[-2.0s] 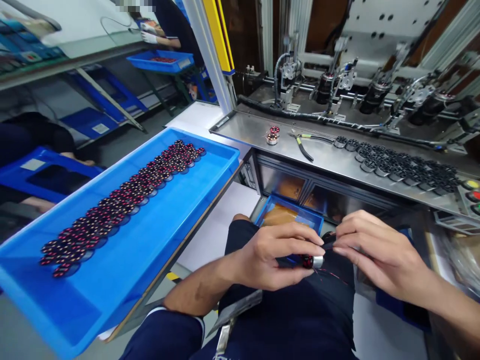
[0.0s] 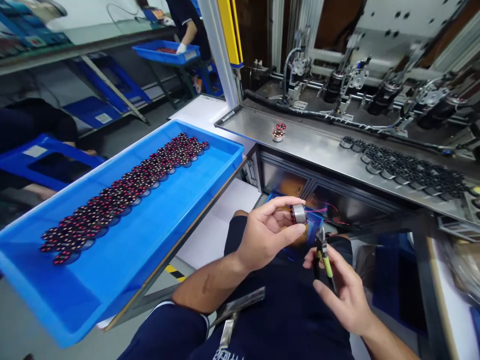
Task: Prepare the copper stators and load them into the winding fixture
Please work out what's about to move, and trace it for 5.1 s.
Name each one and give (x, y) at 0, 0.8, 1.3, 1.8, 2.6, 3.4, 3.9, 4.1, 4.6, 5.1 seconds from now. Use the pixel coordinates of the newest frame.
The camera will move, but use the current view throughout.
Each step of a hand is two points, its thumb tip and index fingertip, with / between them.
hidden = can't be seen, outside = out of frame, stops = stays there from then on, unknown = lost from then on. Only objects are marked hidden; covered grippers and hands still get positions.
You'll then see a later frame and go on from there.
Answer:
red-wound stator: (298, 214) (302, 223) (300, 228) (301, 231) (304, 231) (305, 232) (302, 232) (302, 232) (292, 224) (281, 220)
green and black wire cutters: (324, 256) (321, 261) (320, 260) (319, 254) (330, 248) (330, 269) (328, 268) (326, 266) (341, 256) (328, 247)
left hand: (306, 230)/(302, 204) (311, 240)/(307, 214) (304, 235)/(309, 218) (303, 238)/(308, 223) (307, 246)/(310, 231) (301, 242)/(310, 230) (297, 241)/(305, 225) (296, 241)/(304, 225) (295, 244)/(281, 203) (273, 233)/(277, 194)
right hand: (317, 279)/(320, 244) (319, 279)/(314, 247) (320, 281)/(316, 247) (319, 273)/(314, 242) (326, 265)/(326, 233) (340, 312)/(328, 260) (336, 303)/(322, 256) (331, 301)/(318, 255) (340, 283)/(334, 244) (334, 271)/(325, 241)

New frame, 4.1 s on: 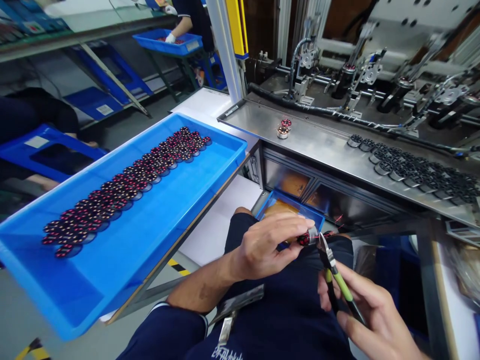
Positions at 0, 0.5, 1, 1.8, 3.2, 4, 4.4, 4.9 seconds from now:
red-wound stator: (309, 236) (298, 227) (287, 222) (224, 218) hidden hidden hidden hidden
copper-wound stator: (283, 132) (283, 132) (283, 132) (283, 132) (281, 126) (280, 193) (313, 222) (313, 225)
green and black wire cutters: (333, 272) (348, 261) (336, 251) (325, 135) stops
left hand: (302, 245)/(314, 230) (301, 248)/(288, 205) (279, 236)/(282, 195) (228, 230)/(224, 193) (291, 123)/(288, 118) (286, 206)/(247, 162) (311, 237)/(301, 195) (316, 236)/(305, 208)
right hand: (337, 308)/(325, 260) (345, 289)/(340, 248) (339, 276)/(331, 244) (320, 141)/(328, 133) (319, 140)/(325, 136) (323, 187)/(314, 177) (316, 232)/(318, 247) (320, 269)/(308, 257)

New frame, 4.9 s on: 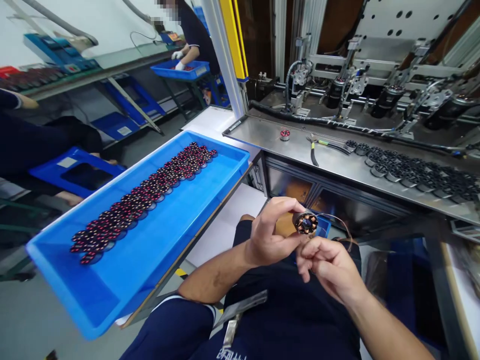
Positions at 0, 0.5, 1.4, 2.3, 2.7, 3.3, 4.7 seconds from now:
copper-wound stator: (307, 224) (310, 224) (312, 233) (306, 237) (307, 239) (303, 235) (314, 243)
left hand: (310, 234)/(293, 206) (313, 245)/(302, 195) (318, 247)/(319, 218) (314, 252)/(313, 223) (313, 252)/(318, 226) (312, 252)/(311, 220) (321, 266)/(322, 232)
right hand: (313, 264)/(304, 255) (338, 253)/(320, 249) (320, 252)/(324, 245) (326, 231)/(322, 243) (325, 227)/(323, 236) (319, 243)/(320, 243) (323, 264)/(325, 248)

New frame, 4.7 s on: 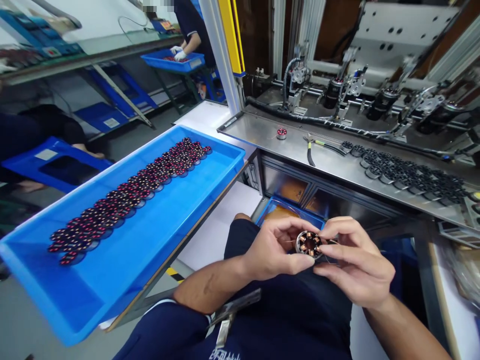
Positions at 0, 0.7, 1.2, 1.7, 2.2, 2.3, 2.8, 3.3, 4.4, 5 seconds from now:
copper-wound stator: (309, 245) (317, 247) (318, 239) (319, 247) (322, 245) (323, 252) (323, 254) (328, 254) (328, 260) (326, 258)
left hand: (316, 269)/(318, 234) (330, 271)/(323, 234) (308, 246)/(317, 230) (304, 260)/(296, 230) (324, 276)/(312, 243) (326, 280)/(318, 244) (327, 279)/(330, 244) (323, 256)/(330, 256) (299, 226)/(330, 237) (305, 228)/(334, 232)
right hand: (318, 266)/(321, 251) (335, 253)/(334, 254) (333, 244)/(331, 248) (336, 247)/(334, 253) (341, 249)/(337, 257) (338, 247)/(335, 259) (334, 244)/(329, 263) (345, 258)/(341, 259) (349, 259)/(345, 265) (353, 256)/(349, 260)

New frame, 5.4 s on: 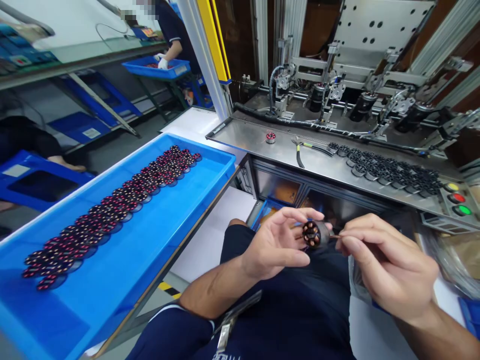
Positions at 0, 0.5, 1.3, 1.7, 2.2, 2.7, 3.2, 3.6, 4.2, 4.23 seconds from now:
copper-wound stator: (316, 235) (321, 236) (313, 222) (316, 227) (319, 238) (314, 234) (315, 243) (302, 245) (264, 227) (262, 222)
left hand: (312, 266)/(304, 222) (318, 247)/(328, 230) (316, 242)/(305, 220) (317, 246)/(310, 226) (329, 269)/(324, 228) (319, 258)/(322, 223) (312, 251)/(329, 229) (303, 256)/(313, 240) (269, 246)/(268, 216) (268, 242)/(267, 213)
right hand: (347, 241)/(342, 247) (348, 244)/(344, 248) (323, 243)/(321, 254) (340, 235)/(311, 242) (321, 249)/(330, 230) (332, 245)/(332, 249) (333, 254)/(337, 261) (343, 239)/(344, 226) (304, 167)/(308, 156) (302, 163)/(308, 150)

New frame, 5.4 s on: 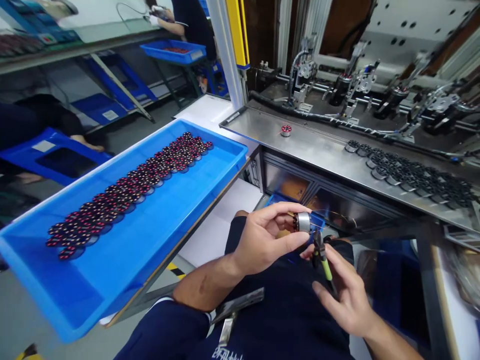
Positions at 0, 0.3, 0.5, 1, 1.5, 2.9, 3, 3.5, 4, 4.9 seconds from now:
copper-wound stator: (301, 222) (299, 225) (301, 224) (300, 224) (298, 229) (305, 233) (305, 234) (304, 235) (303, 237) (291, 230)
green and black wire cutters: (323, 259) (321, 260) (322, 261) (321, 260) (318, 261) (334, 260) (338, 265) (332, 276) (331, 275) (341, 260)
left hand: (311, 240)/(308, 212) (308, 243)/(306, 215) (308, 242)/(306, 214) (309, 243)/(308, 213) (299, 233)/(305, 222) (309, 253)/(309, 219) (307, 250)/(315, 230) (304, 247)/(311, 230) (303, 250)/(309, 226) (277, 240)/(287, 199)
right hand: (315, 281)/(315, 245) (315, 280)/(316, 248) (317, 283)/(316, 248) (321, 278)/(316, 250) (317, 278)/(313, 246) (334, 282)/(330, 248) (339, 292)/(335, 255) (339, 319)/(329, 267) (335, 315)/(322, 265) (341, 293)/(334, 257)

